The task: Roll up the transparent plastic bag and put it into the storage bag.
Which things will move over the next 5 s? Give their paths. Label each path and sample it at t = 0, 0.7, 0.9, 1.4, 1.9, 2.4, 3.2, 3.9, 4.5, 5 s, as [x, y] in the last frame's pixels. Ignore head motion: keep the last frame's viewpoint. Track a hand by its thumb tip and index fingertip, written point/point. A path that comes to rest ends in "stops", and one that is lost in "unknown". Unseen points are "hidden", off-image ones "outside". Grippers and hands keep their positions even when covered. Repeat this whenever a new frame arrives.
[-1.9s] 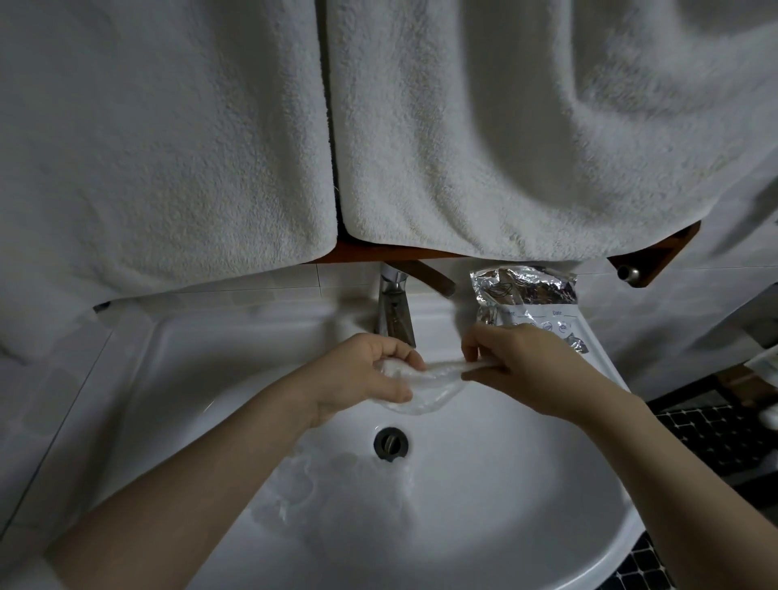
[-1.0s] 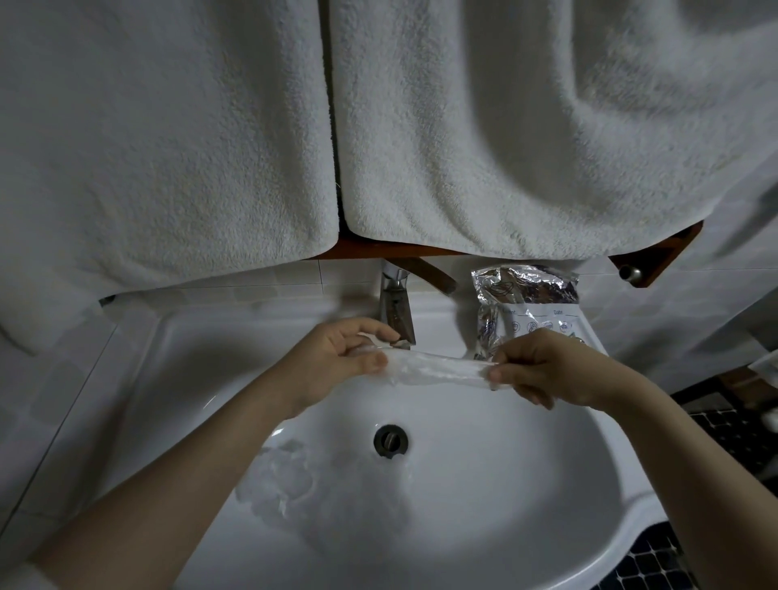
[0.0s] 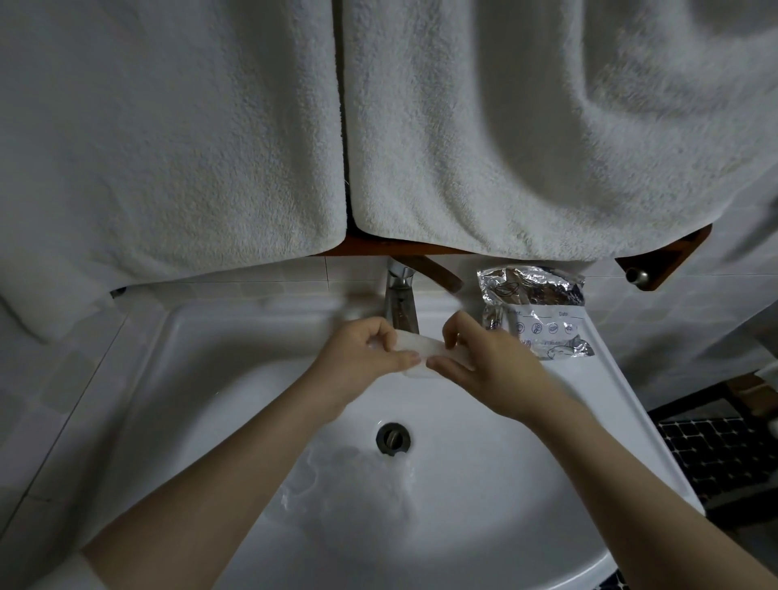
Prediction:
transparent plastic bag: [424, 352] [429, 350] [428, 341] [414, 323] [405, 339] [375, 331] [354, 319] [389, 349] [381, 354] [398, 342]
left hand: [421, 351]/[394, 351] [413, 341]/[412, 337] [402, 319]/[385, 292] [361, 286]/[380, 285] [398, 307]/[370, 266] [379, 315]/[345, 247] [366, 322]/[345, 270] [386, 322]/[403, 302] [378, 328]/[388, 314] [393, 320]/[384, 290]
right hand: [424, 356]/[447, 339] [435, 362]/[456, 367] [432, 363]/[445, 375] [451, 350]/[451, 345] [440, 367]/[432, 377] [399, 358]/[399, 369] [371, 372]/[365, 338] [394, 352]/[413, 342] [381, 373]/[394, 347] [404, 361]/[403, 353]

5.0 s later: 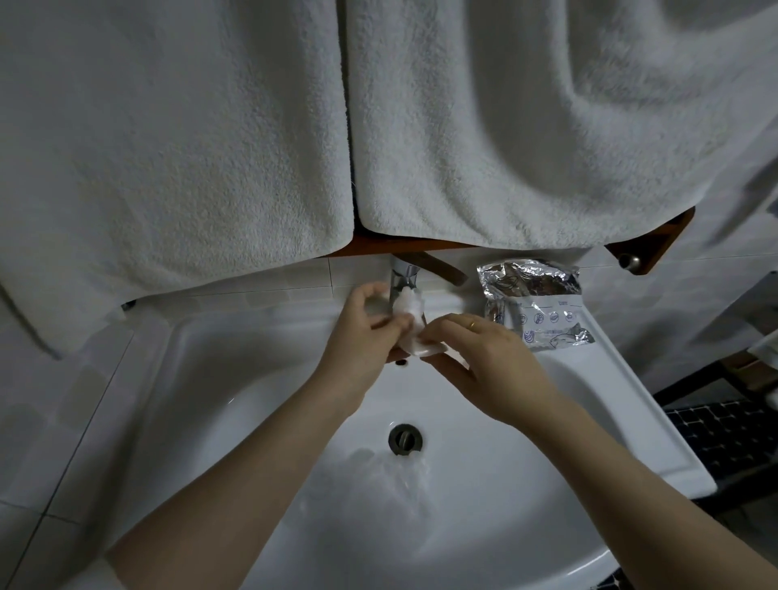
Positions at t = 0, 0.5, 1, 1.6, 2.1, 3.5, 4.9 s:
transparent plastic bag: [415, 331] [497, 304] [529, 302] [541, 286] [535, 285] hidden hidden
silver foil storage bag: [535, 304] [535, 304] [535, 304] [535, 304] [533, 325] [540, 303] [528, 304]
left hand: [407, 311]/[396, 283] [496, 306]/[507, 294] [540, 316]/[528, 268] [484, 278]/[472, 283] [485, 305]/[494, 306] [495, 275]/[492, 271] [302, 465]/[294, 460]
right hand: [424, 346]/[421, 341] [493, 290]/[504, 281] [532, 301]/[520, 295] [541, 285]/[544, 283] [539, 278]/[538, 280] [528, 261]/[541, 274] [418, 413]/[422, 425]

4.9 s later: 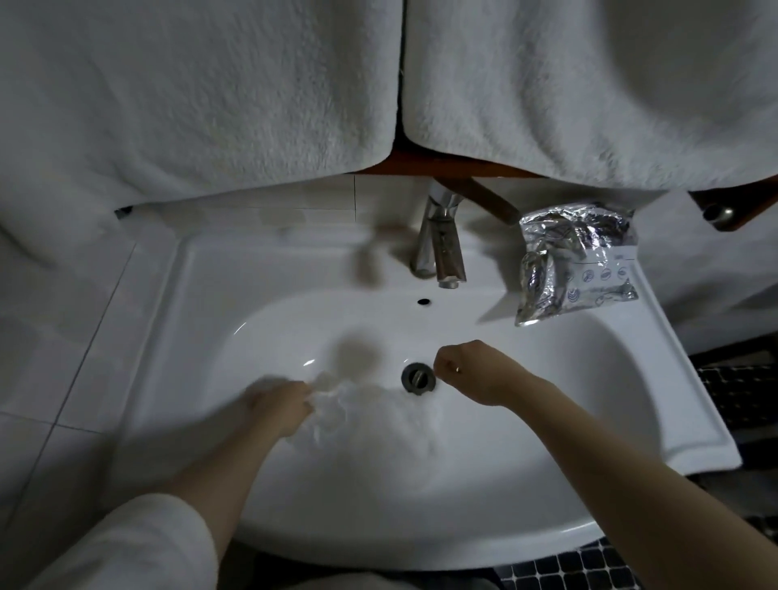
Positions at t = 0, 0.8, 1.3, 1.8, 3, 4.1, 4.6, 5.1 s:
transparent plastic bag: [319, 416] [412, 324] [443, 275] [474, 239] [444, 268] [442, 220] [387, 235] [409, 246]
left hand: [314, 395]/[305, 388] [368, 323]/[369, 277] [452, 279]/[405, 216] [463, 278]/[450, 253] [365, 219]/[383, 234] [362, 196]/[389, 239] [374, 255]/[392, 256] [418, 258]/[434, 243]
right hand: [440, 362]/[442, 373] [470, 294]/[457, 256] [499, 252]/[495, 251] [512, 238]/[504, 208] [531, 225]/[490, 229] [436, 270]/[438, 268] [373, 382]/[364, 321] [443, 299]/[434, 302]

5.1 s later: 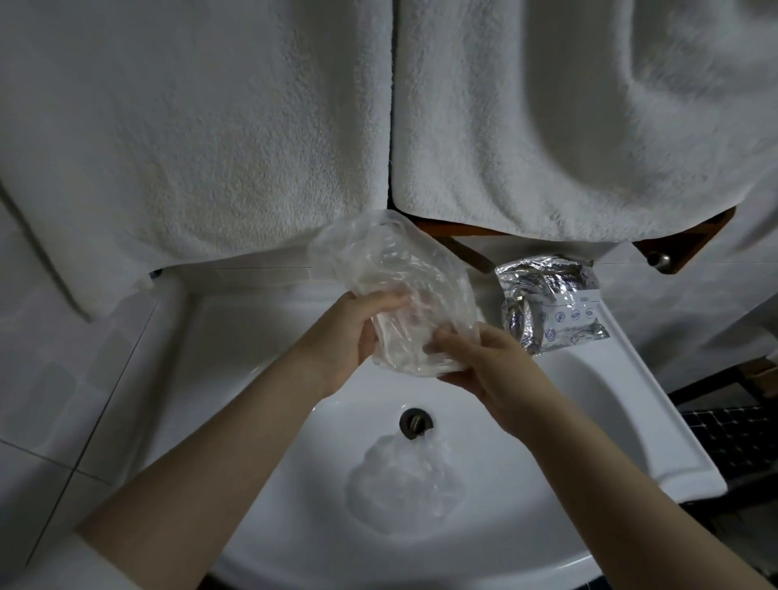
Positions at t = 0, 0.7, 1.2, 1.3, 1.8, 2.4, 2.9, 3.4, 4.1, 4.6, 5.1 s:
transparent plastic bag: [404, 290] [467, 283] [473, 291] [477, 294] [496, 300] [532, 354] [499, 359] [499, 350] [499, 356] [489, 336] [496, 338]
left hand: [411, 298]/[423, 287] [428, 320]/[452, 307] [447, 314]/[459, 313] [456, 314]/[465, 309] [472, 313]/[490, 302] [474, 298]/[494, 343] [481, 345]/[486, 325] [465, 319]/[470, 312] [466, 327]/[495, 328] [471, 321]/[481, 303] [461, 328]/[463, 316]
right hand: [434, 332]/[427, 335] [533, 316]/[506, 303] [501, 323]/[494, 318] [524, 317]/[506, 307] [527, 314]/[531, 306] [602, 301]/[602, 342] [531, 344]/[545, 331] [540, 324]/[545, 342] [524, 322]/[515, 328] [511, 325]/[508, 316] [527, 329]/[524, 319]

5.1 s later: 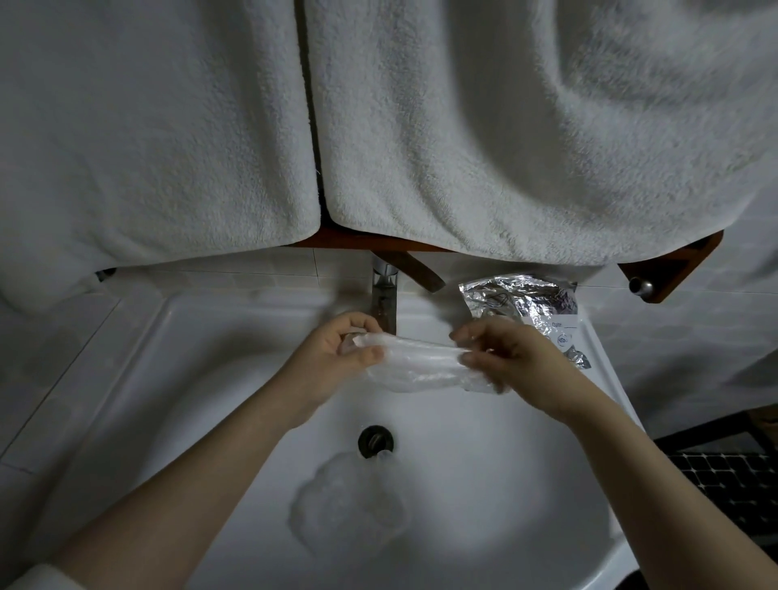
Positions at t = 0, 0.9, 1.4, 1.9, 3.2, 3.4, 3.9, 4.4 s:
transparent plastic bag: [421, 364] [409, 365] [419, 369] [413, 363] [395, 356] [387, 346] [390, 344] [385, 320]
left hand: [385, 350]/[383, 338] [407, 371]/[412, 336] [396, 368]/[401, 356] [392, 351]/[413, 340] [371, 306]/[345, 288] [347, 302]/[363, 307] [399, 317]/[368, 284] [401, 316]/[378, 273]
right hand: [460, 356]/[454, 345] [408, 368]/[428, 344] [443, 364]/[445, 371] [425, 349]/[427, 349] [405, 386]/[385, 394] [405, 378]/[388, 346] [446, 401]/[388, 380] [405, 348]/[402, 357]

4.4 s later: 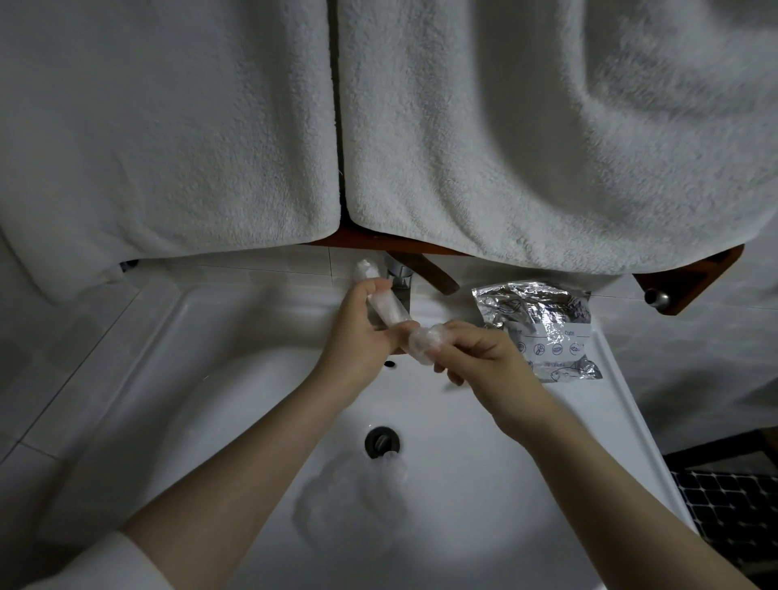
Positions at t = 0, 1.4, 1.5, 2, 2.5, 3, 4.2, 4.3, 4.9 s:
transparent plastic bag: [401, 320] [413, 334] [412, 338] [436, 352] [481, 342] [501, 331] [536, 294] [529, 307] hidden
silver foil storage bag: [537, 330] [537, 330] [537, 330] [537, 330] [537, 330] [537, 330] [539, 355] [537, 359] [515, 346]
left hand: [416, 316]/[395, 274] [412, 341]/[430, 311] [410, 334]/[432, 315] [427, 326]/[446, 323] [471, 334]/[486, 307] [516, 344]/[515, 323] [496, 319]/[498, 322] [496, 315]/[501, 319] [495, 288]/[507, 289]
right hand: [421, 348]/[418, 357] [416, 336]/[429, 325] [415, 341]/[426, 331] [428, 371]/[430, 342] [487, 337]/[498, 348] [509, 329]/[508, 320] [534, 290]/[534, 300] [529, 300]/[533, 304] [537, 319]/[535, 329]

